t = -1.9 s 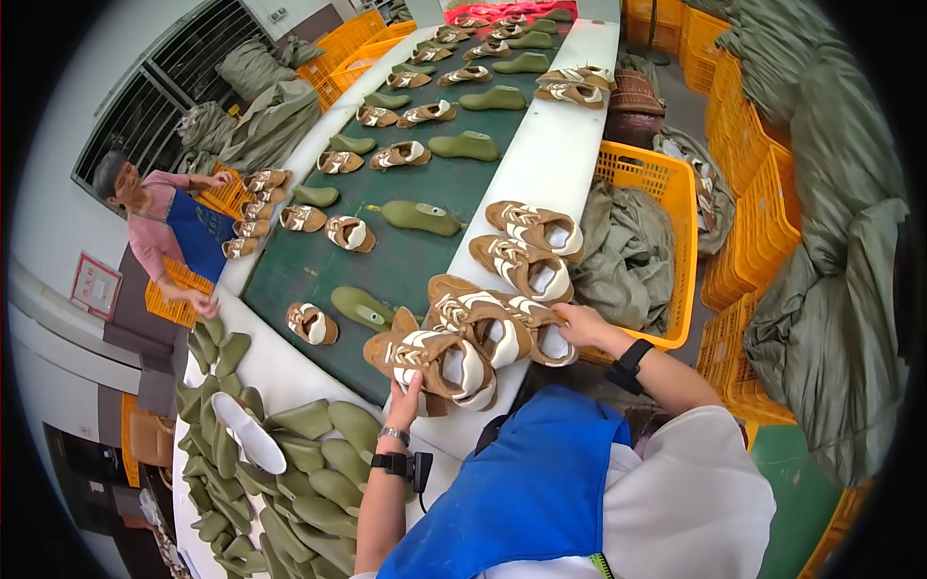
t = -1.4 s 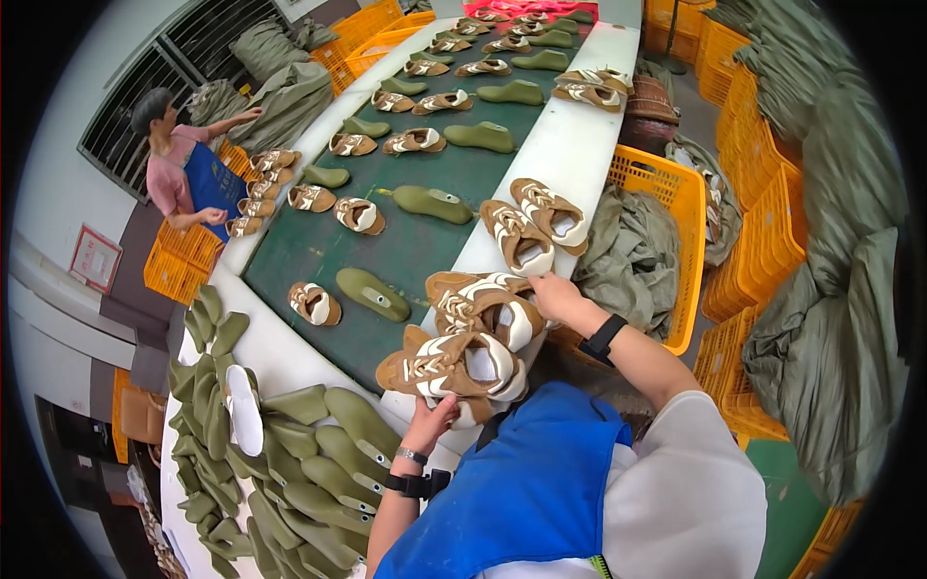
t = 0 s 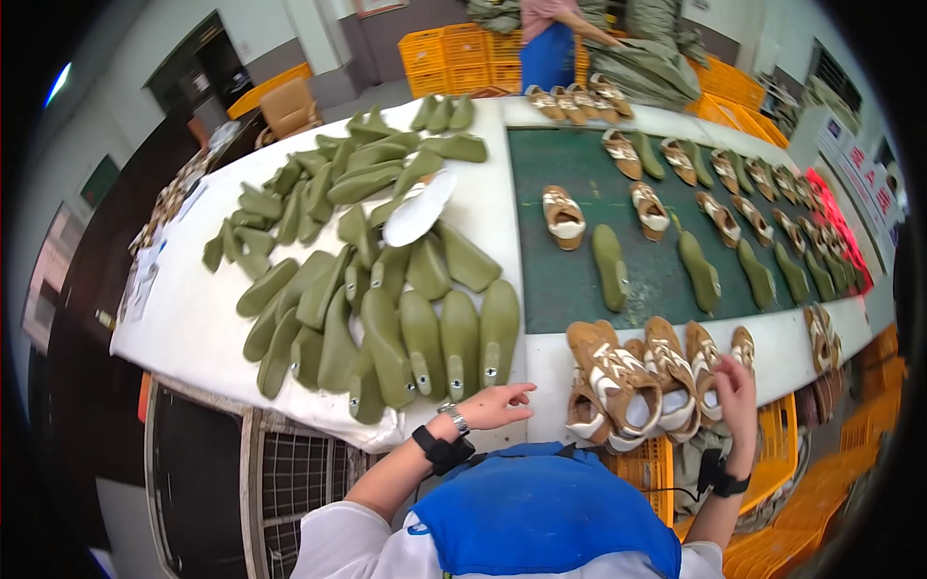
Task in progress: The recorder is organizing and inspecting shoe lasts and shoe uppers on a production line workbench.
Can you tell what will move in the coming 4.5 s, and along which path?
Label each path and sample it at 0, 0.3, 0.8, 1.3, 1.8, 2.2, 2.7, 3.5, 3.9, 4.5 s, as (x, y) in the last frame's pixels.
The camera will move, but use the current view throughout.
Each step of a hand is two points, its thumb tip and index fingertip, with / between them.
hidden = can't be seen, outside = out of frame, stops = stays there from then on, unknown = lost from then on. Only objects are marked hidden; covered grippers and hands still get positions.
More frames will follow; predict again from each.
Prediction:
brown and white shoe upper: (420, 207) (420, 207) (420, 207) (420, 207) (420, 207) (420, 207) (420, 207) (420, 207) (462, 190) (439, 318)
green shoe last: (498, 331) (498, 331) (504, 324) (503, 320) (524, 320) (533, 336) (550, 262) (569, 278) stops
left hand: (529, 413)/(533, 386) (411, 385)/(392, 360) (417, 395)/(381, 366) (413, 384)/(399, 355) (407, 373)/(397, 347) (415, 381)/(407, 354) stops
right hand: (718, 381)/(719, 363) (555, 437)/(546, 415) (510, 351)/(512, 325) (503, 365)/(500, 339) (506, 363)/(501, 332) (534, 356)/(547, 326) (566, 290)/(568, 262) (423, 267)/(418, 259) (462, 206)/(466, 194) (495, 228)/(485, 222)

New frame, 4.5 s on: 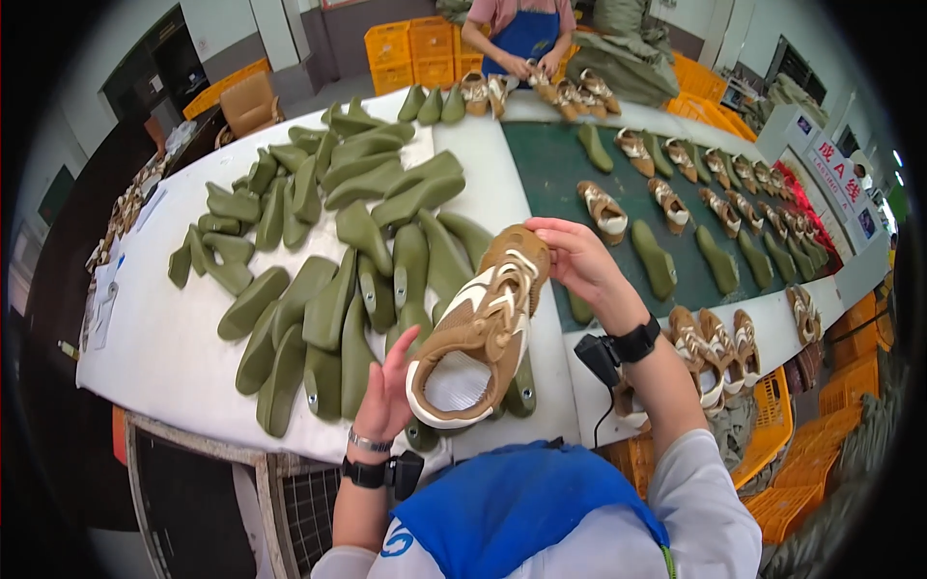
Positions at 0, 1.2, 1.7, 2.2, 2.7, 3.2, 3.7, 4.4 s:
brown and white shoe upper: (481, 327) (488, 369) (485, 359) (488, 356) (489, 359) (501, 323) (550, 200) (541, 210)
left hand: (381, 362)/(416, 328) (474, 385)/(464, 369) (470, 391)/(447, 372) (464, 386)/(476, 364) (474, 396)/(492, 380) (476, 367)/(459, 327) (471, 409)/(458, 374) (473, 417)/(461, 382)
right hand: (541, 231)/(526, 225) (514, 378)/(498, 364) (513, 384)/(494, 380) (521, 376)/(511, 358) (521, 379)/(520, 350) (509, 411)/(510, 393) (556, 224)/(557, 218) (545, 238)/(554, 216)

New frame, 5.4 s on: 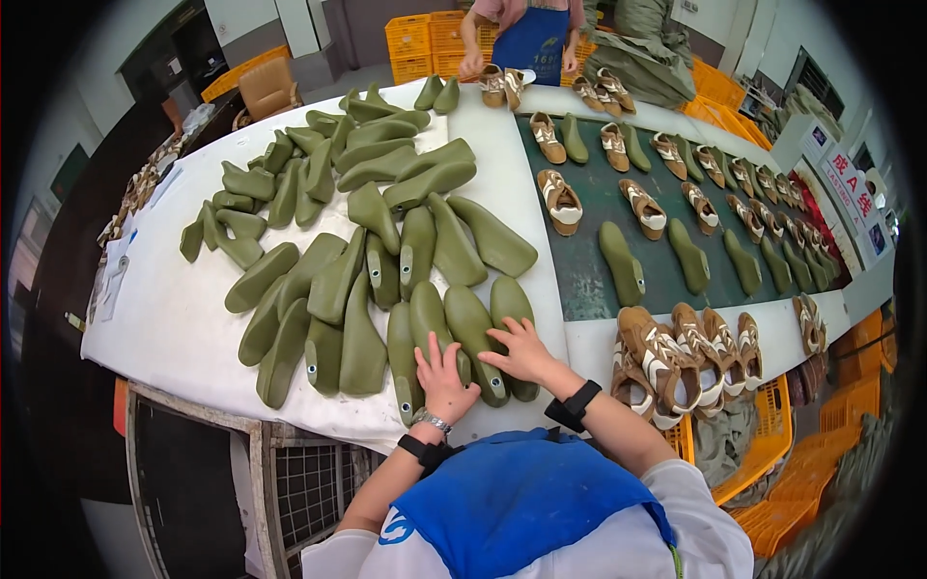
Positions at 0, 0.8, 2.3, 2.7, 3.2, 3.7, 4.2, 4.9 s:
green shoe last: (514, 330) (547, 336) (546, 356) stops
green shoe last: (475, 342) (507, 342) stops
green shoe last: (433, 336) (469, 348) stops
green shoe last: (404, 359) (422, 360) (429, 358) stops
green shoe last: (323, 355) (323, 355) (346, 367) (348, 357) stops
green shoe last: (494, 237) (494, 237) (494, 237) (489, 230) (512, 216) (516, 210) (520, 206) (520, 220)
green shoe last: (455, 243) (455, 243) (455, 243) (455, 243) (455, 239) (483, 217) (486, 228) (486, 228)
green shoe last: (430, 184) (430, 184) (430, 184) (430, 184) (430, 184) (430, 184) (449, 208) (455, 237)
left hand: (472, 388)/(457, 345) (429, 398)/(404, 363) (360, 391)/(330, 372) (373, 390)/(345, 367) (460, 279)/(437, 248) (502, 244)/(493, 212) (464, 209)/(452, 188) (382, 230)/(388, 223)
right hand: (481, 360)/(489, 333) (507, 371)/(516, 336) (523, 333)/(518, 303) (506, 280)/(500, 233) (508, 244)/(522, 212) (508, 242)/(527, 216) (510, 241)/(527, 216) (519, 256)/(534, 226)

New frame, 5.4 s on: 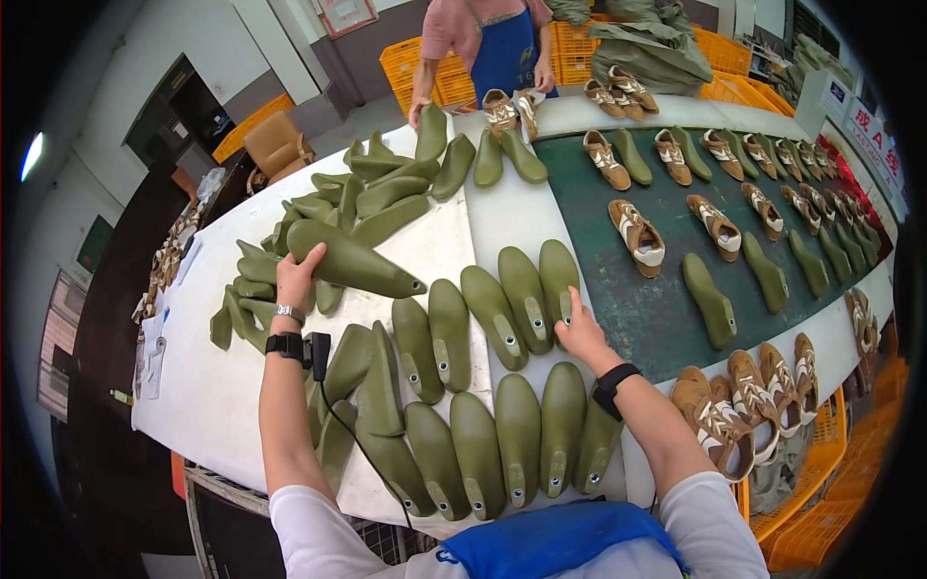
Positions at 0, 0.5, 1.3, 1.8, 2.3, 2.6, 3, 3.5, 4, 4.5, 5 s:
green shoe last: (561, 287) (553, 286) (556, 287) (556, 290) (555, 287) (561, 288) (557, 287) (555, 288) (556, 284) (561, 281) (579, 284)
green shoe last: (348, 262) (432, 228) (457, 202) stops
green shoe last: (381, 382) (381, 382) (381, 382) (379, 379) (380, 350) (383, 360) stops
left hand: (325, 246)/(322, 247) (387, 232)/(390, 236) (463, 352)/(441, 320) (404, 384)/(366, 360) (392, 352)/(381, 339) (356, 374)/(333, 359) (334, 392)/(315, 388) (335, 342)/(306, 326) (379, 407)/(357, 382) (274, 393)/(262, 381) (294, 305)/(277, 316)
right hand: (561, 325)/(574, 287) (555, 327)/(570, 290) (558, 321)/(571, 283) (562, 319)/(574, 283) (564, 319)/(576, 281) (565, 317)/(576, 280) (564, 318)/(576, 280) (559, 317)/(571, 281) (558, 311)/(570, 276) (569, 310)/(579, 275) (606, 337)/(619, 303)

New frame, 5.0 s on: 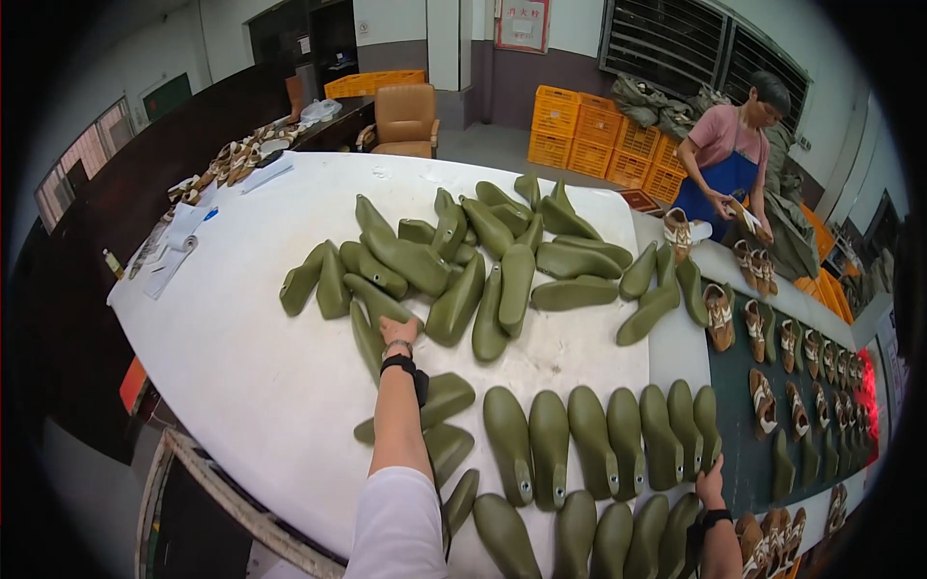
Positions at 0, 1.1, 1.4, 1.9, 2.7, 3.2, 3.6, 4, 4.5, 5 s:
green shoe last: (382, 305) (630, 446) (656, 495) (676, 531) (657, 543) (653, 556) (735, 501) (732, 453) (749, 459) (759, 455)
green shoe last: (366, 340) (365, 360) (362, 365) (393, 354) hidden hidden hidden hidden hidden hidden
left hand: (418, 316)/(382, 314) (406, 355)/(368, 327) (370, 356)/(336, 337) (396, 352)/(400, 355) (622, 488)/(624, 472) (676, 538)/(678, 541) (753, 512)/(753, 510) outside/(657, 563) (674, 574)/(682, 549) (674, 565)/(687, 543)
right hand: (704, 474)/(725, 451) (673, 431)/(630, 421) (690, 472)/(653, 467) (708, 518)/(677, 505) (690, 526)/(662, 519) (701, 556)/(689, 539) (779, 522)/(759, 522) (749, 465)/(755, 456) (762, 502)/(762, 491) outside

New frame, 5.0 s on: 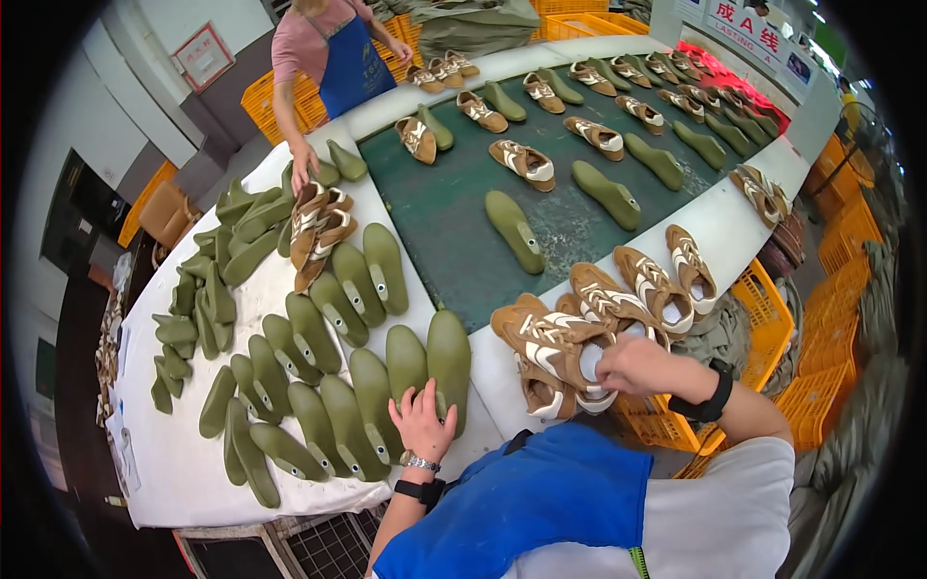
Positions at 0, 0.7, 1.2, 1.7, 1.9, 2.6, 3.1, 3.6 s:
brown and white shoe upper: (553, 343) (466, 201) stops
brown and white shoe upper: (323, 249) (323, 249) (323, 249) (323, 249) (323, 249) (331, 257) (532, 136) (713, 289)
pair of brown and white shoe uppers: (311, 214) (311, 214) (311, 214) (312, 228) (321, 220) (318, 232) (341, 184) (566, 362)
left hand: (451, 408)/(431, 383) (459, 422)/(437, 397) (408, 408)/(385, 374) (316, 252)/(306, 252) (319, 249)/(313, 250) (312, 262)/(316, 266) (303, 239)/(307, 212) (515, 336)/(532, 313)
right hand: (604, 383)/(603, 375) (461, 228)/(458, 223) (368, 277)/(372, 269) (368, 258)/(369, 247) (365, 252)/(366, 245) (354, 249)/(354, 249) (540, 170)/(566, 167) (705, 326)/(714, 323)

